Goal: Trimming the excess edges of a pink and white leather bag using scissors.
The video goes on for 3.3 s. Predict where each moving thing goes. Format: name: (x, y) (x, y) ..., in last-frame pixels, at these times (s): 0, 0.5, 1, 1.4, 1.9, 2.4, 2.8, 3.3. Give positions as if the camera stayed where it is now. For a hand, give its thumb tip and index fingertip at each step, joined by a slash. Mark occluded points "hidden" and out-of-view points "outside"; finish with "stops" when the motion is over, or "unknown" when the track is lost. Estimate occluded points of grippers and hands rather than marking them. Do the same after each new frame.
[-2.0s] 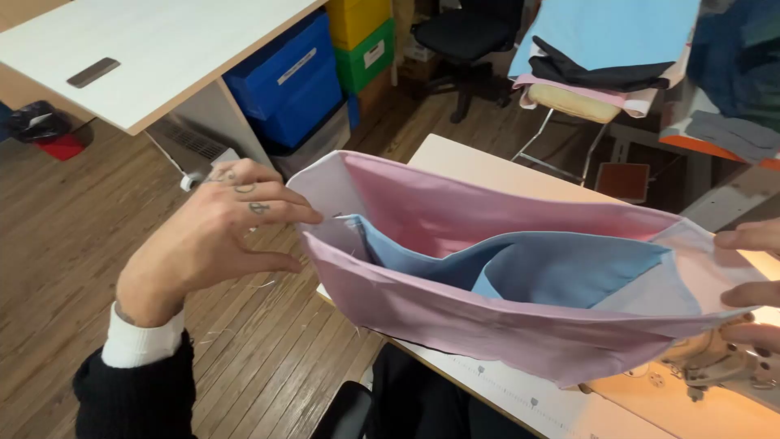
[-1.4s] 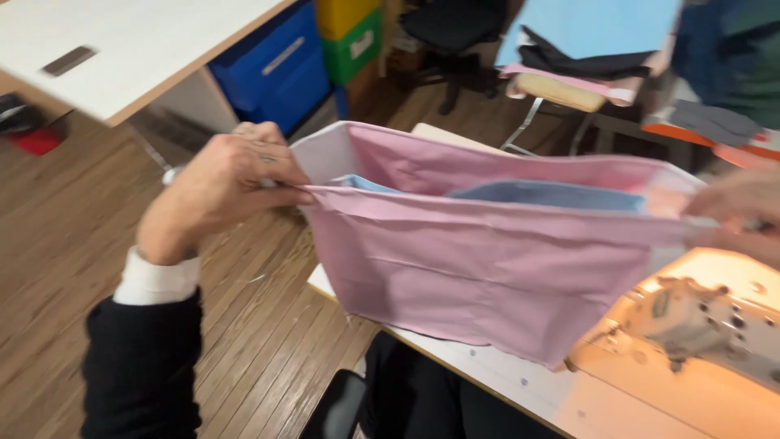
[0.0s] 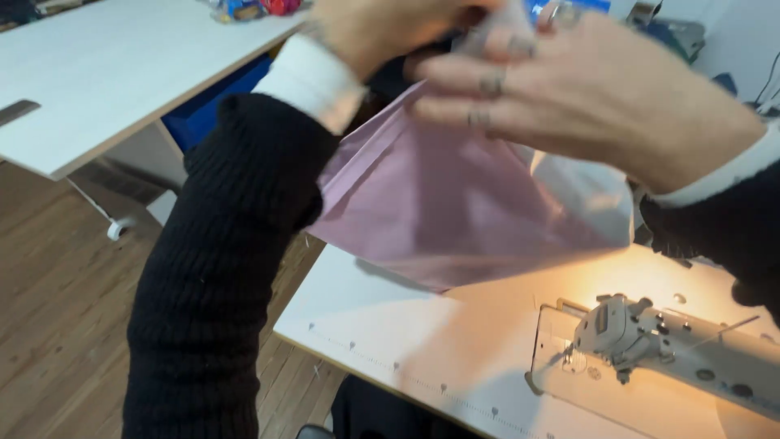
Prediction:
pink and white leather bag: (463, 195) (460, 212) (419, 237) (431, 220) (449, 216) (453, 198) (458, 181) (466, 129)
right hand: (507, 116)/(430, 89) (579, 186)/(577, 160) (581, 211)/(586, 179) (576, 150)/(593, 161) (591, 156)/(601, 151) (596, 136)/(609, 131) (608, 131)/(620, 128) (636, 131)/(648, 128)

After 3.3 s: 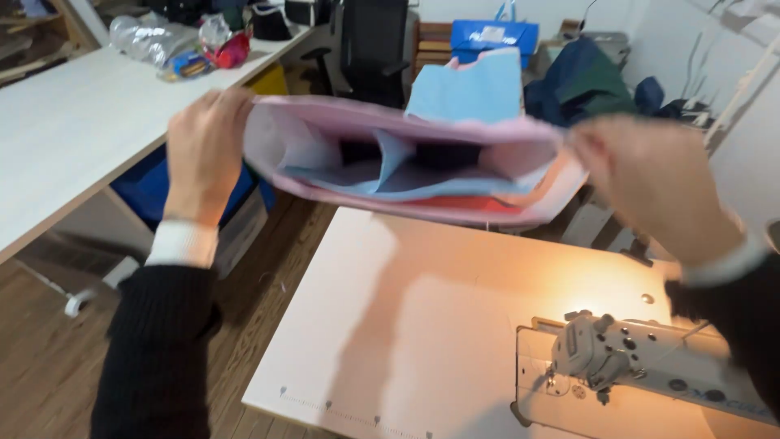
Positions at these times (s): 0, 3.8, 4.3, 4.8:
pink and white leather bag: (408, 165) (430, 302) (410, 297) (425, 310)
left hand: (249, 101)/(250, 98) (532, 406)/(521, 372) (496, 386)/(491, 369) (525, 382)/(511, 392)

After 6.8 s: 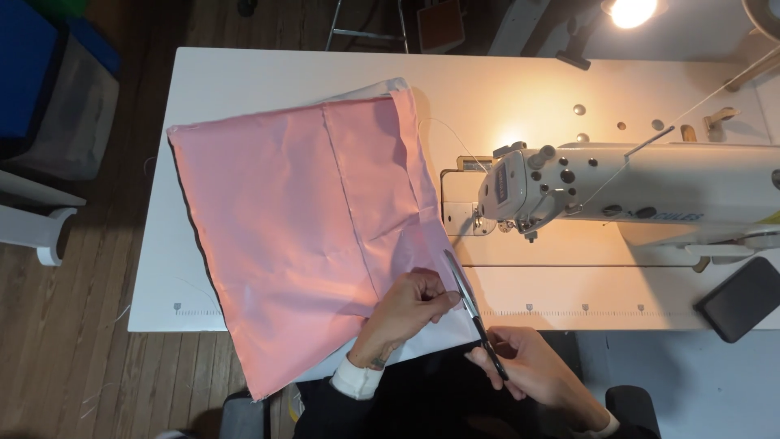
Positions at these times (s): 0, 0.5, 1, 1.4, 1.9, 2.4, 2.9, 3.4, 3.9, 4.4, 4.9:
pink and white leather bag: (311, 234) (311, 238) (314, 238) (313, 233) (313, 235) (318, 238) (324, 243) (313, 244) (301, 242) (312, 233) (320, 240)
black-handled scissors: (477, 322) (470, 308) (463, 291) (459, 275) (452, 268) (469, 291) (468, 297) (453, 289) (432, 273) (437, 261) (441, 252)
small pink leather scrap: (473, 357) (468, 352) (462, 345) (457, 340) (462, 342) (454, 342) (452, 348) (445, 347) (430, 338) (433, 330) (431, 320)
left hand: (457, 298)/(439, 314) (457, 302)/(440, 317) (456, 302)/(435, 315) (456, 310)/(446, 319) (452, 323)/(447, 327) (435, 257)/(415, 261) (433, 217)/(425, 230) (420, 224)/(412, 224) (420, 235)/(413, 241) (423, 245)/(417, 251) (427, 267)/(421, 268)
right hand: (476, 348)/(478, 363) (471, 331)/(470, 347) (460, 316)/(459, 331) (453, 299)/(451, 315) (447, 293)/(452, 312) (481, 312)/(477, 337) (478, 322)/(484, 345) (460, 313)/(470, 330) (427, 287)/(424, 311) (433, 284)/(428, 301) (433, 277)/(426, 283)

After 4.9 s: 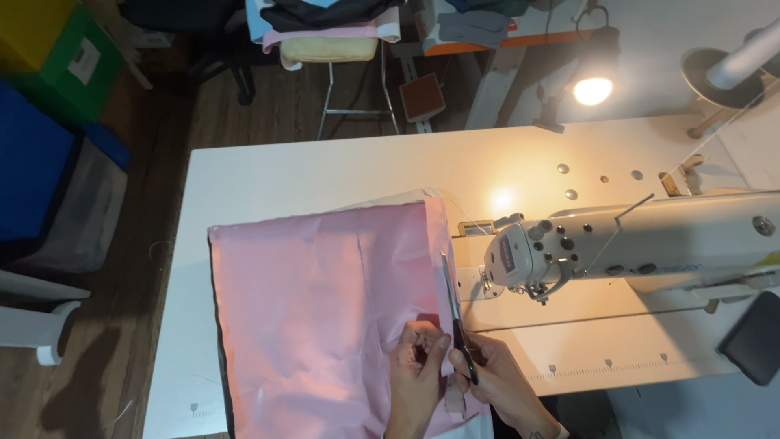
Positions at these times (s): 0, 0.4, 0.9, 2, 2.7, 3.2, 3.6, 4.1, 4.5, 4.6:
pink and white leather bag: (335, 320) (333, 324) (338, 343) (94, 172) (324, 271) (313, 278) (317, 295) (315, 292) outside (159, 385)
black-handled scissors: (457, 321) (459, 312) (462, 299) (394, 316) outside outside (521, 428) outside (495, 400) (510, 387)
small pink leather scrap: (456, 396) (457, 388) hidden (377, 363) hidden hidden outside outside hidden hidden
left hand: (445, 339)/(439, 341) (447, 352)/(439, 352) (453, 387)/(443, 387) (74, 301)/(171, 207) (407, 415)/(390, 416) (389, 352)/(373, 308) (432, 406)/(412, 398) (410, 414)/(401, 414) outside unknown
right hand: (453, 349)/(445, 354) (454, 343)/(447, 349) (454, 334)/(448, 341) (394, 390)/(401, 377) outside outside outside outside outside/(496, 430) (478, 437)/(483, 423)

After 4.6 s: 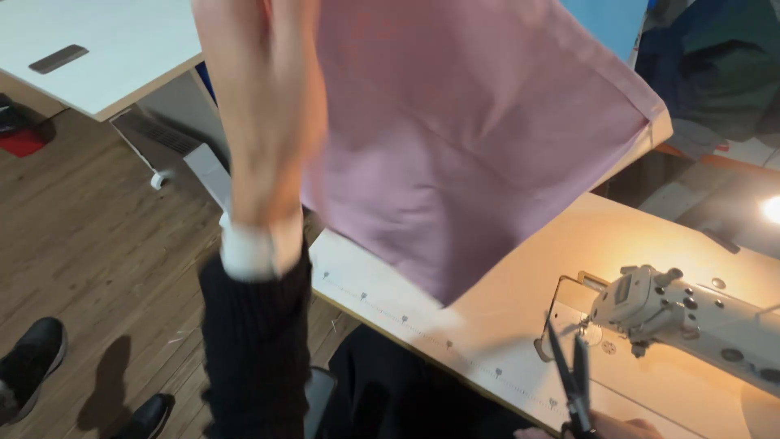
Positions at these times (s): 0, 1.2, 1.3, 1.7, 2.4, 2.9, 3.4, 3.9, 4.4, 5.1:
pink and white leather bag: (469, 128) (411, 239) (412, 237) (412, 216) (414, 211) (409, 214) (423, 210) (442, 205) (426, 231) (424, 220)
black-handled scissors: (575, 396) (494, 265) (489, 253) (483, 259) (485, 269) (492, 265) (497, 282) (504, 289) (499, 293) (498, 272)
left hand: outside/(310, 34) (488, 221)/(489, 216) (485, 221)/(485, 217) (487, 222)/(485, 222) (487, 225)/(484, 225) (491, 238)/(489, 232) (504, 214)/(495, 214) (525, 197)/(516, 199) (503, 214)/(499, 227) (496, 219)/(493, 229)
right hand: (526, 418)/(534, 415) (507, 282)/(491, 304) (498, 271)/(484, 291) (473, 280)/(469, 284) (487, 288)/(473, 303) (492, 287)/(484, 298) (484, 306)/(488, 310) (511, 313)/(498, 330) (521, 314)/(490, 335) (501, 290)/(479, 312)

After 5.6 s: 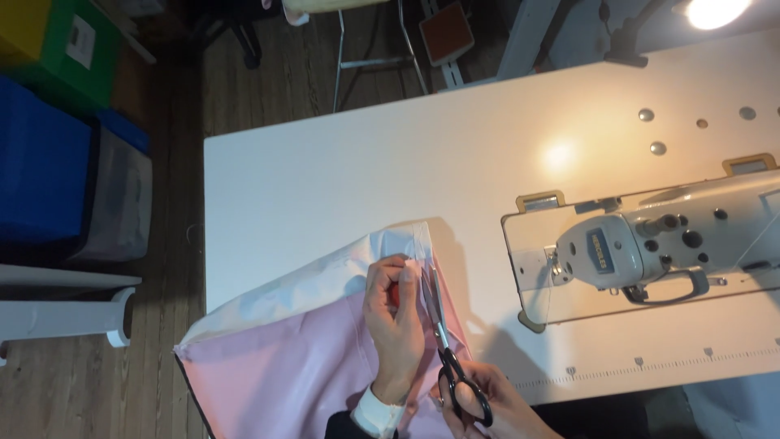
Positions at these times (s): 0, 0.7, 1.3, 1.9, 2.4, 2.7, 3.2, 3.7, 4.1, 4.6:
pink and white leather bag: (319, 344) (314, 336) (313, 357) (315, 392) outside outside (274, 381) (263, 361) (274, 372) (270, 372)
black-handled scissors: (444, 344) (435, 319) (437, 317) (485, 230) outside (476, 334) (535, 336) (473, 313) (521, 421) (491, 431)
small pink leather scrap: hidden hidden hidden (456, 222) (338, 209) hidden hidden hidden hidden hidden
left hand: (407, 264)/(412, 280) (413, 270)/(416, 281) (416, 274)/(419, 287) (353, 228)/(364, 240) outside unknown
right hand: (466, 387)/(453, 402) (432, 356)/(432, 371) (435, 353)/(433, 365) (422, 280)/(442, 257) (50, 136)/(66, 76) (182, 438)/(228, 303) (470, 391)/(481, 368) (463, 353)/(477, 335) outside outside

